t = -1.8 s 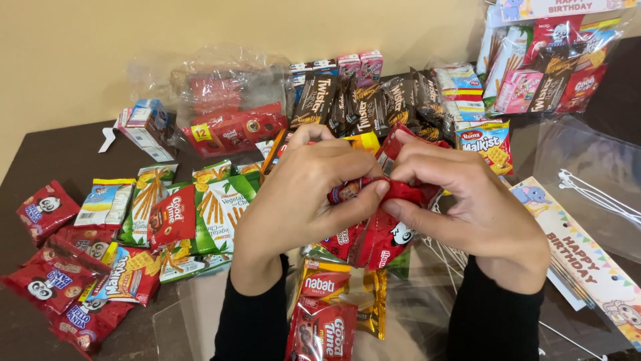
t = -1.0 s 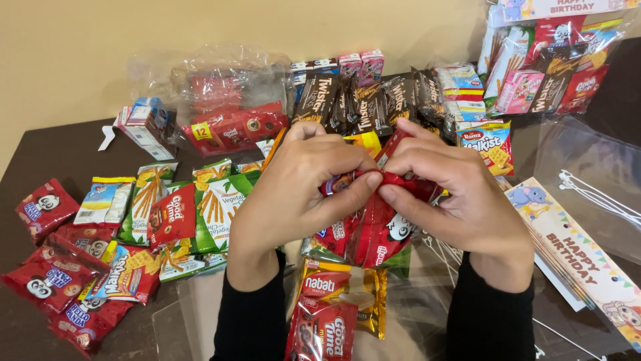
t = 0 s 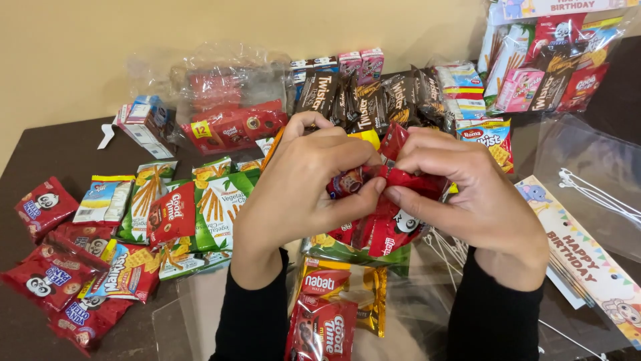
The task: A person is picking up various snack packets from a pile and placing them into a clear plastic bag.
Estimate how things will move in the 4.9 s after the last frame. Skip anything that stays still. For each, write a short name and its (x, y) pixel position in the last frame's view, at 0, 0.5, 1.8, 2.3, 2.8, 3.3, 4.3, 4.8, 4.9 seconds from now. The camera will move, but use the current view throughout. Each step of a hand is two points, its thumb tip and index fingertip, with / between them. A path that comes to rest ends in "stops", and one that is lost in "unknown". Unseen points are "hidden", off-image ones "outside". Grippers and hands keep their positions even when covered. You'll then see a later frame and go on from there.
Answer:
red Hello Panda packet: (347, 201) (339, 205) (337, 210) (339, 210) (355, 195) (354, 214) (357, 196) (349, 198) (350, 198)
strip of red Hello Panda packets: (403, 206) (396, 202) (401, 199) (403, 204) (416, 191) (424, 202) (429, 197) (421, 201) (428, 200)
left hand: (379, 179)/(376, 181) (371, 169)/(345, 188) (375, 195)/(374, 180) (376, 225)/(364, 191) (378, 199)/(362, 187) (392, 210)/(356, 209) (379, 201)/(368, 184) (386, 200)/(369, 182) (390, 196)/(378, 177)
right hand: (385, 186)/(394, 196) (374, 182)/(383, 187) (375, 196)/(388, 197) (376, 227)/(382, 189) (389, 199)/(402, 198) (389, 205)/(399, 210) (386, 184)/(395, 193) (385, 188)/(388, 196) (385, 188)/(389, 193)

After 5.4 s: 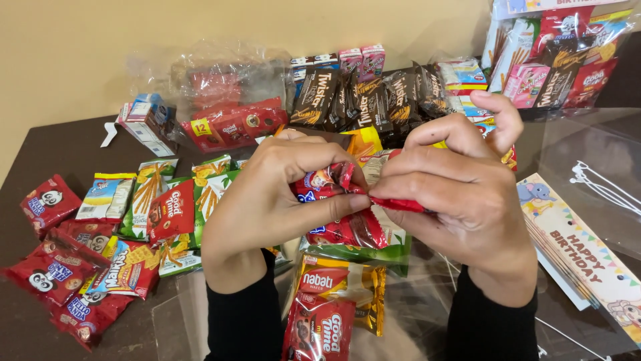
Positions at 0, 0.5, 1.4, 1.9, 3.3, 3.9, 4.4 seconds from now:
red Hello Panda packet: (335, 201) (333, 202) (338, 200) (336, 198) (243, 172) (220, 163) (221, 154)
strip of red Hello Panda packets: (406, 204) (411, 201) (412, 211) (420, 230) (503, 146) (435, 95) (368, 112)
left hand: (374, 203)/(359, 195) (371, 205)/(360, 195) (367, 206)/(356, 191) (370, 208)/(351, 191) (238, 156)/(236, 141) (222, 145)/(220, 130) (230, 141)/(217, 119)
right hand: (371, 198)/(368, 197) (371, 198)/(373, 199) (367, 205)/(376, 211) (367, 205)/(379, 213) (583, 95)/(594, 72) (519, 83)/(494, 48) (408, 96)/(421, 82)

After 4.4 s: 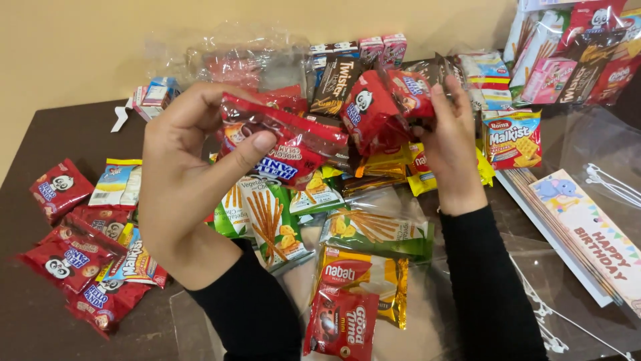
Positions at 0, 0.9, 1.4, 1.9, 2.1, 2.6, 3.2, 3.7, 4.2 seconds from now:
red Hello Panda packet: (282, 143) (400, 175) (425, 285) (332, 317) (261, 309) (238, 314) (227, 315) stops
Roma Malkist cracker packet: (513, 139) (513, 139) (513, 139) (513, 139) (513, 139) (507, 138) (502, 134) (495, 111) (444, 126)
strip of Roma Malkist cracker packets: (487, 82) (487, 82) (487, 82) (487, 82) (487, 82) (487, 82) (487, 82) (490, 76) (501, 73)
left hand: (269, 130)/(256, 106) (403, 180)/(377, 159) (413, 297)/(398, 259) (312, 326)/(313, 294) (236, 317)/(244, 294) (214, 313)/(222, 293) (274, 298)/(278, 249) (477, 184)/(474, 108) (441, 129)/(444, 114)
right hand: (436, 89)/(446, 75) (429, 180)/(423, 163) (453, 256)/(444, 258) (420, 328)/(411, 295) (479, 272)/(473, 243) (502, 150)/(542, 119) (502, 139)/(524, 126) (502, 126)/(502, 94) (469, 145)/(460, 98)

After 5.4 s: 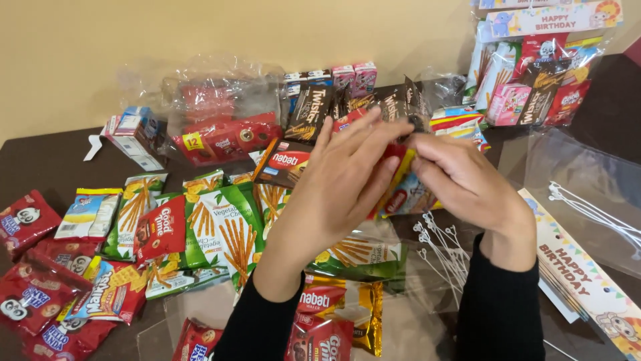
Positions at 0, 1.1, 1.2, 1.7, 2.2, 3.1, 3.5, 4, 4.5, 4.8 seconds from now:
Roma Malkist cracker packet: (403, 186) (370, 210) (371, 210) (371, 210) (369, 209) (364, 210) (357, 207) (367, 207) (360, 206) (361, 206)
left hand: (393, 160)/(408, 129) (395, 171)/(358, 197) (394, 171)/(357, 196) (391, 171)/(363, 196) (394, 184)/(363, 201) (387, 190)/(366, 203) (385, 178)/(372, 194) (391, 237)/(379, 197) (384, 221)/(375, 209) (385, 224)/(374, 205)
right hand: (415, 159)/(428, 174) (401, 187)/(403, 193) (401, 188)/(397, 185) (398, 180)/(397, 183) (389, 203)/(403, 193) (389, 197)/(396, 199) (396, 195)/(398, 194) (390, 229)/(384, 221) (389, 220)/(393, 218) (389, 223)/(392, 220)

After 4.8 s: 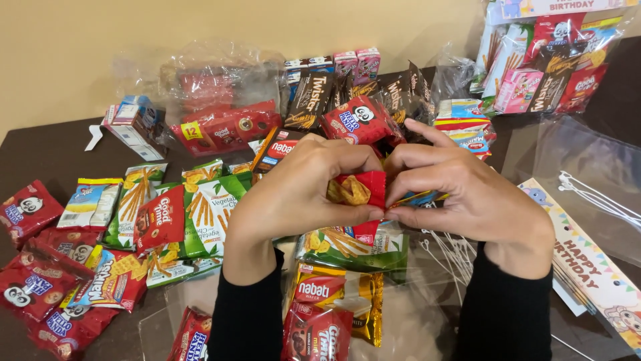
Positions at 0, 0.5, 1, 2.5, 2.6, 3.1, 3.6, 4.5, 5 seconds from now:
Roma Malkist cracker packet: (358, 197) (362, 175) (431, 135) (458, 218) (462, 215) (472, 221) (464, 225) (465, 220) (461, 209)
strip of Roma Malkist cracker packets: (464, 126) (466, 124) (452, 87) (454, 134) (453, 134) (445, 140) (444, 141) stops
left hand: (385, 216)/(373, 196) (392, 206)/(385, 147) (382, 145)/(384, 128) (429, 193)/(428, 172) (423, 198)/(425, 184) (427, 182)/(422, 195) (423, 179)/(410, 197) (432, 203)/(425, 205) (429, 190)/(414, 203)
right hand: (389, 215)/(392, 212) (392, 203)/(392, 197) (443, 110)/(435, 102) (440, 185)/(438, 183) (441, 181)/(437, 177) (439, 182)/(433, 180) (433, 186)/(437, 195) (439, 210)/(444, 205) (439, 196)/(435, 194)

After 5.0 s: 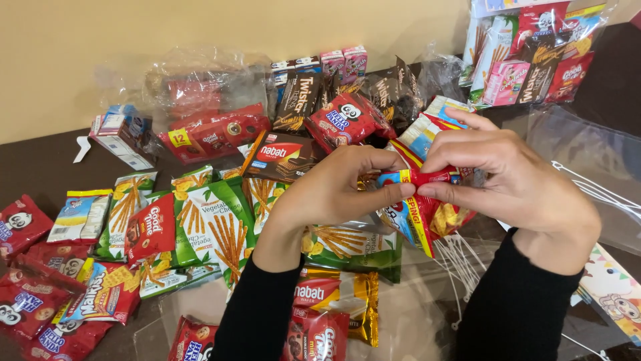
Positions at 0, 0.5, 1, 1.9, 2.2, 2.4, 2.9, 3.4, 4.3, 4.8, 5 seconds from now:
Roma Malkist cracker packet: (448, 206) (446, 195) (444, 205) (442, 193) (445, 189) (446, 191) (449, 191) (452, 197) (481, 189) (464, 211) (464, 208)
strip of Roma Malkist cracker packets: (424, 138) (421, 140) (421, 138) (420, 141) (421, 139) (422, 140) (423, 141) (424, 143) (422, 151) (394, 153) (405, 151)
left hand: (414, 188)/(400, 201) (410, 180)/(416, 186) (416, 220)/(407, 197) (416, 208)/(416, 197) (419, 206)/(411, 197) (422, 206)/(415, 200) (418, 220)/(421, 200) (419, 223)/(422, 203) (400, 199)/(407, 189) (369, 122)/(367, 124) (387, 129)/(388, 112)
right hand: (425, 194)/(422, 192) (423, 185)/(427, 183) (423, 215)/(419, 181) (421, 202)/(428, 203) (420, 203)/(434, 201) (420, 205)/(430, 204) (424, 206)/(434, 202) (424, 215)/(442, 212) (464, 199)/(463, 193) (436, 209)/(411, 178) (430, 200)/(409, 170)

